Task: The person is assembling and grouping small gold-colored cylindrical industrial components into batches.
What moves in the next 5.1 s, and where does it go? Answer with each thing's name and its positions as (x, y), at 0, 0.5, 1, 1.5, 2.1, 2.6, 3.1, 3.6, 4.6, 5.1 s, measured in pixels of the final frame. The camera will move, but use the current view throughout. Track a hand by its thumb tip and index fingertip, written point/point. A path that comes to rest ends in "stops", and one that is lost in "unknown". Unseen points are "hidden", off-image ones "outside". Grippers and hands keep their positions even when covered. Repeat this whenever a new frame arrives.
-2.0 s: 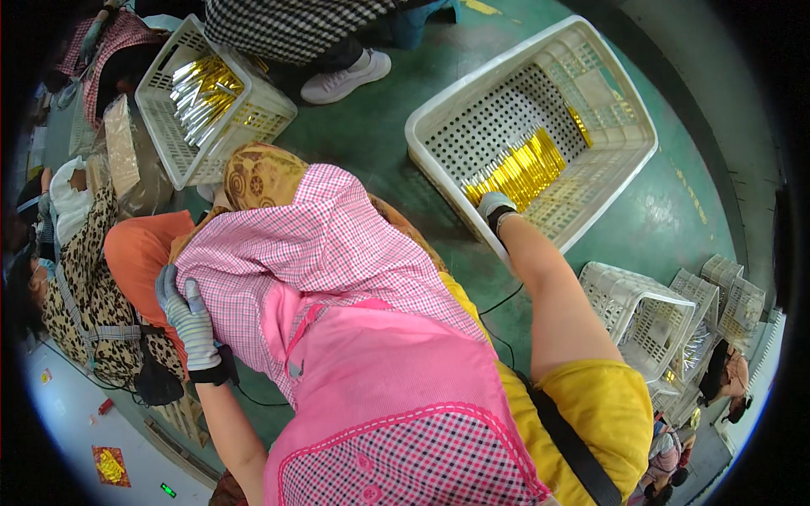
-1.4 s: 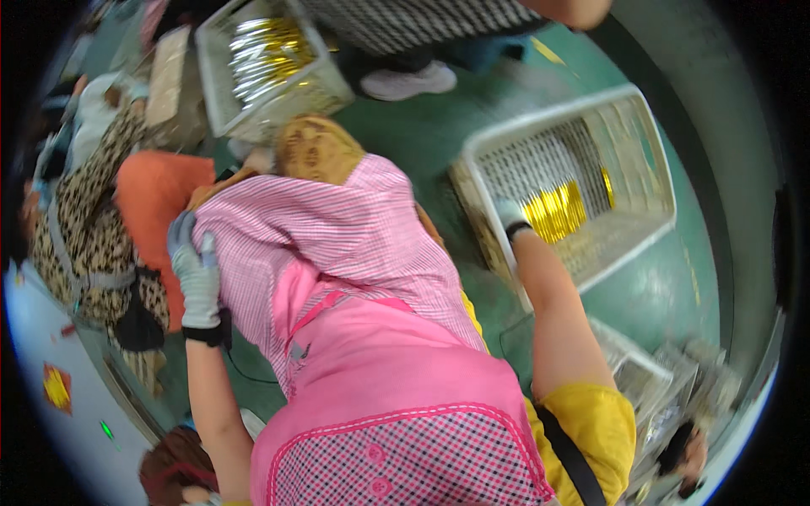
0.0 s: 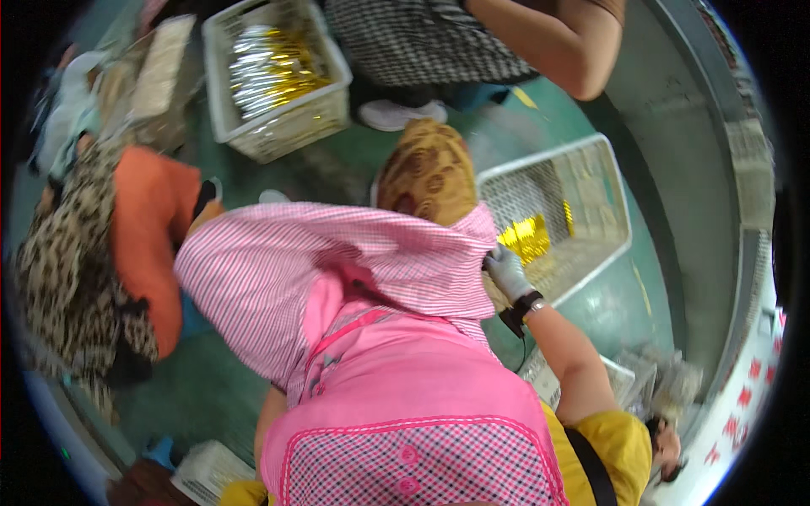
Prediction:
large white perforated plastic crate: (553, 225) (553, 225) (553, 225) (564, 247) (556, 241) (544, 238) stops
bunch of thin gold cylindrical components: hidden hidden hidden hidden hidden hidden hidden hidden (311, 65) (456, 256)
left hand: (111, 95)/(125, 97) (119, 94)/(135, 92) (302, 37)/(317, 49) (504, 168)/(504, 186) (503, 250)/(502, 257) (492, 310)/(490, 313) (333, 191)/(335, 185) (315, 101)/(313, 88) (288, 73)/(292, 64) (356, 230)/(414, 202)
right hand: (483, 255)/(483, 249) (505, 296)/(503, 292) (503, 290)/(504, 284) (494, 250)/(505, 254) (489, 254)/(491, 256) (480, 250)/(490, 253) (535, 291)/(545, 282) (462, 341)/(503, 326) (500, 363)/(509, 348) (503, 345)/(519, 335)

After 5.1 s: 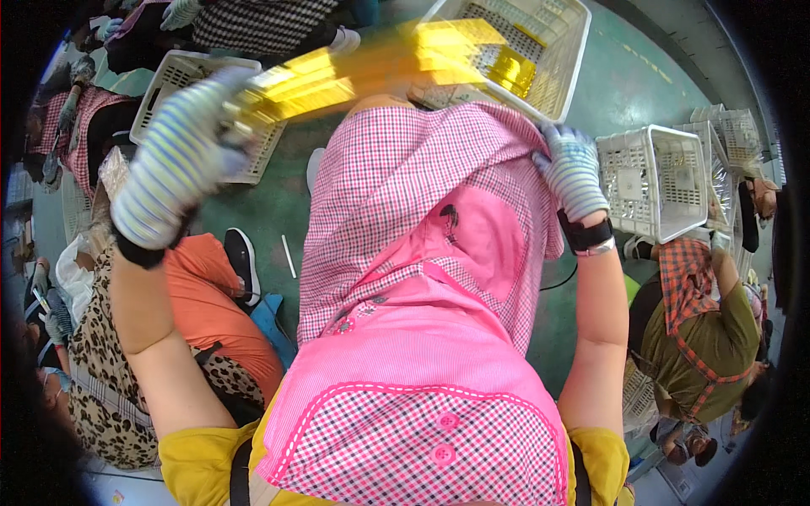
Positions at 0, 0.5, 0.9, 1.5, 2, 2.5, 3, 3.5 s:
bunch of thin gold cylindrical components: (348, 78) (415, 272) (397, 249) (411, 254) (383, 244) (388, 223) (375, 227) (378, 232)
left hand: (245, 138)/(260, 75) (348, 265)/(363, 240) (344, 239)/(351, 224) (345, 268)/(366, 229) (348, 268)/(352, 207) (355, 213)/(381, 179) (350, 208)/(345, 228) (339, 238)/(347, 217)
right hand: (539, 152)/(541, 128) (409, 128)/(404, 95) (407, 91)/(415, 58) (621, 172)/(636, 172) (428, 260)/(415, 222) (405, 213)/(410, 208) (400, 229)/(419, 222) (403, 224)/(402, 201)

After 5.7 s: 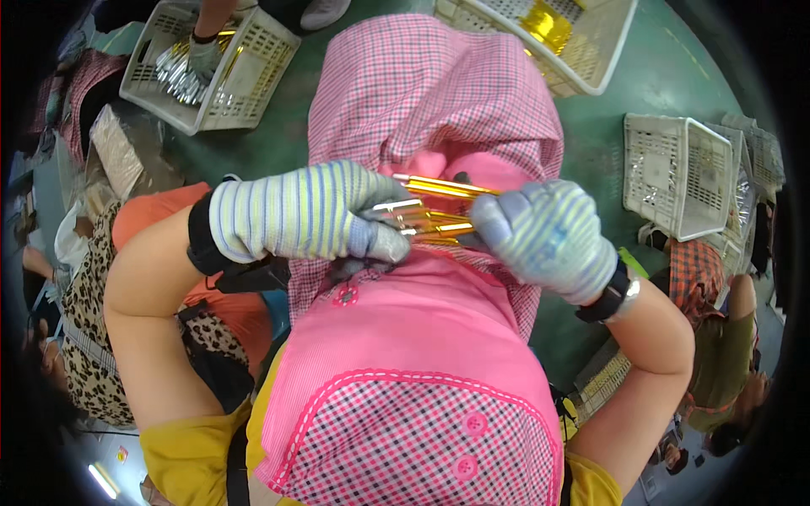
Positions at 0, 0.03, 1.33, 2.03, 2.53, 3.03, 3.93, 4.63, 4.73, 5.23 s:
large white perforated plastic crate: (551, 35) (551, 35) (551, 35) (551, 35) (551, 35) (551, 35) (551, 35) outside outside (559, 21)
bunch of thin gold cylindrical components: (443, 213) (444, 209) (408, 217) (422, 218) (451, 203) (423, 211) (410, 230) (433, 228) (431, 230) (429, 234)
bunch of short silver tubes: (395, 213) (396, 216) (395, 217) (544, 86) (742, 218) hidden hidden hidden hidden hidden
left hand: (407, 249)/(409, 231) (406, 258)/(408, 244) (362, 179)/(395, 161) (505, 110)/(496, 95) (690, 214)/(682, 176) (340, 48)/outside (382, 232)/(410, 183) (377, 242)/(401, 206) stops
right hand: (483, 220)/(500, 210) (489, 223)/(503, 215) (418, 223)/(426, 213) (451, 215)/(466, 200) (484, 226)/(494, 201) (473, 219)/(468, 191) (425, 208)/(432, 193) (516, 71)/(523, 65) (519, 69)/(527, 63) (560, 109)/(567, 100)

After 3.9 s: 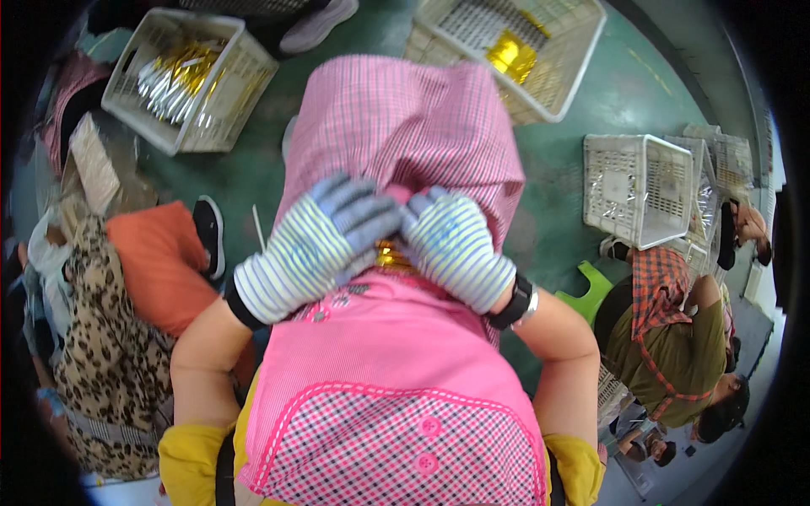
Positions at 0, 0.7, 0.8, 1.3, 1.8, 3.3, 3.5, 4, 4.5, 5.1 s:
large white perforated plastic crate: (509, 51) (509, 30) (511, 27) (534, 50) (559, 94) (563, 149) (562, 146) (556, 149) (554, 163) (550, 169)
bunch of thin gold cylindrical components: (392, 254) (410, 250) (409, 252) (407, 256) (408, 254) (408, 237) (406, 235) (390, 249) (387, 257) (384, 266)
left hand: (369, 257)/(394, 215) (361, 264)/(382, 232) (360, 264)/(381, 232) (360, 265)/(379, 235) (357, 258)/(378, 231) (354, 234)/(374, 211) (350, 231)/(368, 212) (340, 244)/(354, 225) unknown
right hand: (404, 233)/(410, 220) (487, 99)/(494, 93) (490, 97)/(498, 91) (526, 134)/(533, 124) (559, 188)/(555, 180) (526, 226)/(524, 224) (525, 224)/(522, 222) (516, 229)/(516, 224) (519, 245)/(517, 240) (494, 257)/(490, 243)

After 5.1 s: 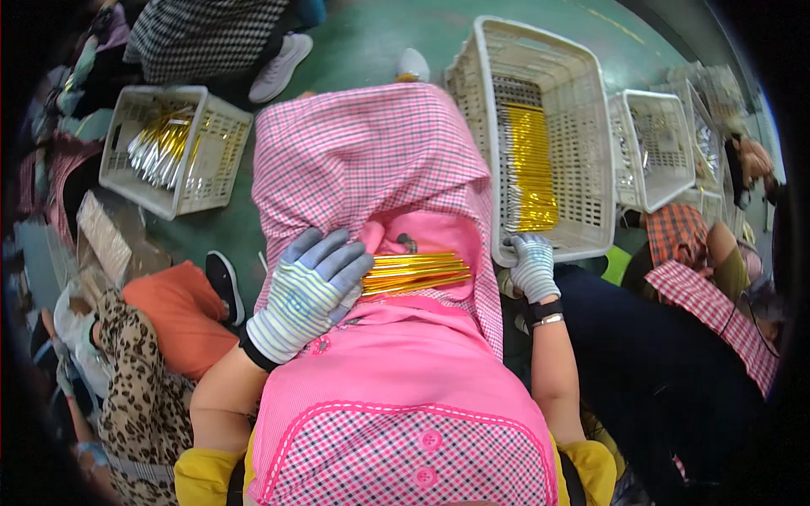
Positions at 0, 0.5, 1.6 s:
large white perforated plastic crate: (538, 142) (520, 136) (520, 136)
bunch of thin gold cylindrical components: (405, 272) (398, 245) (392, 251)
left hand: (355, 287)/(367, 257) (358, 252)/(369, 225) (360, 277)/(361, 242)
right hand: (516, 258)/(508, 246) (502, 246)/(498, 221) (408, 236)/(401, 217)

